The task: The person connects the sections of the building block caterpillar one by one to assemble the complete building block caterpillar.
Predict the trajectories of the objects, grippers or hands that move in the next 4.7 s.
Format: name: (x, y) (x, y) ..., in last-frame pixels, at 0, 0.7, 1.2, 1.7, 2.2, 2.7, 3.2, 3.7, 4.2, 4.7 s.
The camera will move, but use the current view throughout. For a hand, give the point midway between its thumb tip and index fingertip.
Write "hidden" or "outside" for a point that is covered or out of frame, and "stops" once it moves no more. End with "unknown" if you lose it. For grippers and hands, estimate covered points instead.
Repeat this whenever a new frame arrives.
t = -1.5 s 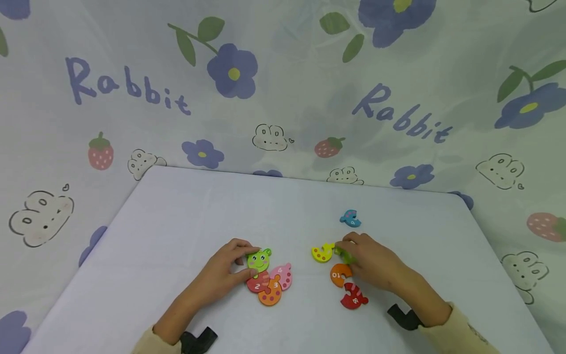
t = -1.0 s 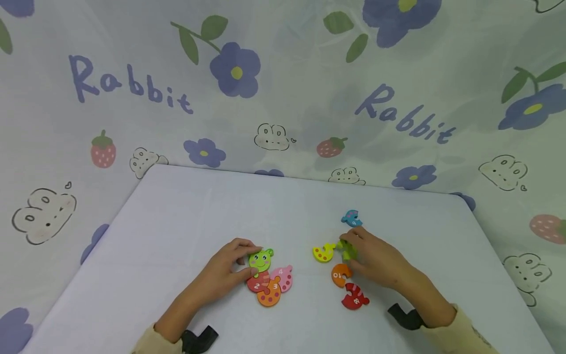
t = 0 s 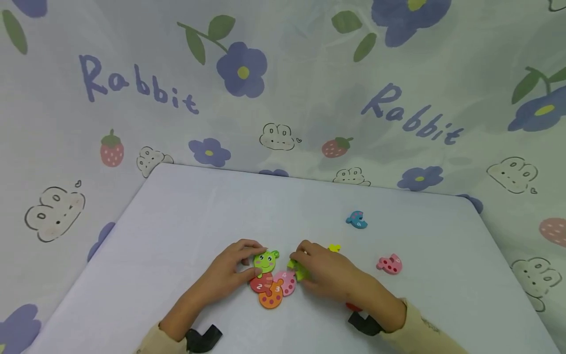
blue caterpillar segment: (356, 219) (356, 219) (356, 219) (356, 219) (356, 219) (356, 219) (356, 219) (356, 219) (349, 229) (344, 247)
pink caterpillar segment with red dots: (390, 264) (390, 264) (390, 264) (390, 264) (390, 264) (390, 262) (376, 247) (375, 261) stops
right hand: (290, 275) (294, 285) (320, 284) (349, 283) (391, 263) (384, 261) (365, 252) (354, 230) (345, 232) (340, 251)

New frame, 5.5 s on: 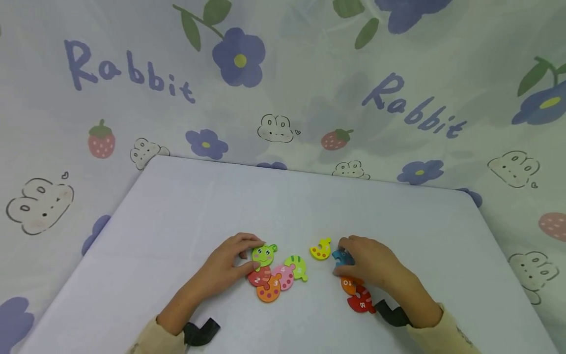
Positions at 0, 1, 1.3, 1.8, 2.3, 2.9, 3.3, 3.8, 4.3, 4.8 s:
blue caterpillar segment: (342, 258) (310, 276) (306, 279) stops
yellow dotted caterpillar segment: (320, 251) (320, 251) (320, 251) (320, 251) (319, 251) (323, 268) (320, 287) (318, 290) stops
right hand: (333, 266) (302, 285) (300, 288) (307, 275) (312, 258) (316, 275) (313, 295) (312, 301) (326, 296) (350, 296)

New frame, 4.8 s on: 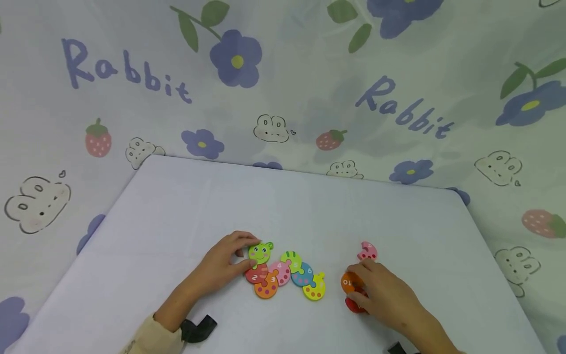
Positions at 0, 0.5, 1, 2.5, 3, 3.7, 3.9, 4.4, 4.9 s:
red striped caterpillar segment: (356, 305) (356, 305) (356, 305) (351, 293) (323, 278) (324, 270) stops
pink caterpillar segment with red dots: (368, 252) (368, 252) (368, 252) (368, 252) (368, 252) (368, 252) (368, 252) (358, 251) (350, 258)
orange number 10 tail segment: (351, 282) (357, 288) (380, 279) hidden hidden hidden (381, 297) stops
right hand: (344, 291) (356, 296) (378, 285) (344, 303) (320, 284) (336, 269) (345, 264) (353, 259) (345, 264)

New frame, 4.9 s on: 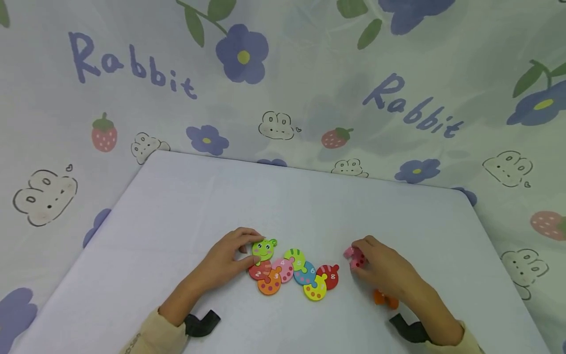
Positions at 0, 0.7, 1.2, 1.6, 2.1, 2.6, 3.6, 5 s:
pink caterpillar segment with red dots: (356, 258) (341, 265) (340, 254) stops
orange number 10 tail segment: (385, 298) (385, 298) (385, 298) (385, 295) (368, 334) (360, 329) (343, 318) (349, 265)
right hand: (349, 263) (332, 273) (354, 271) (373, 306) (362, 308) unknown

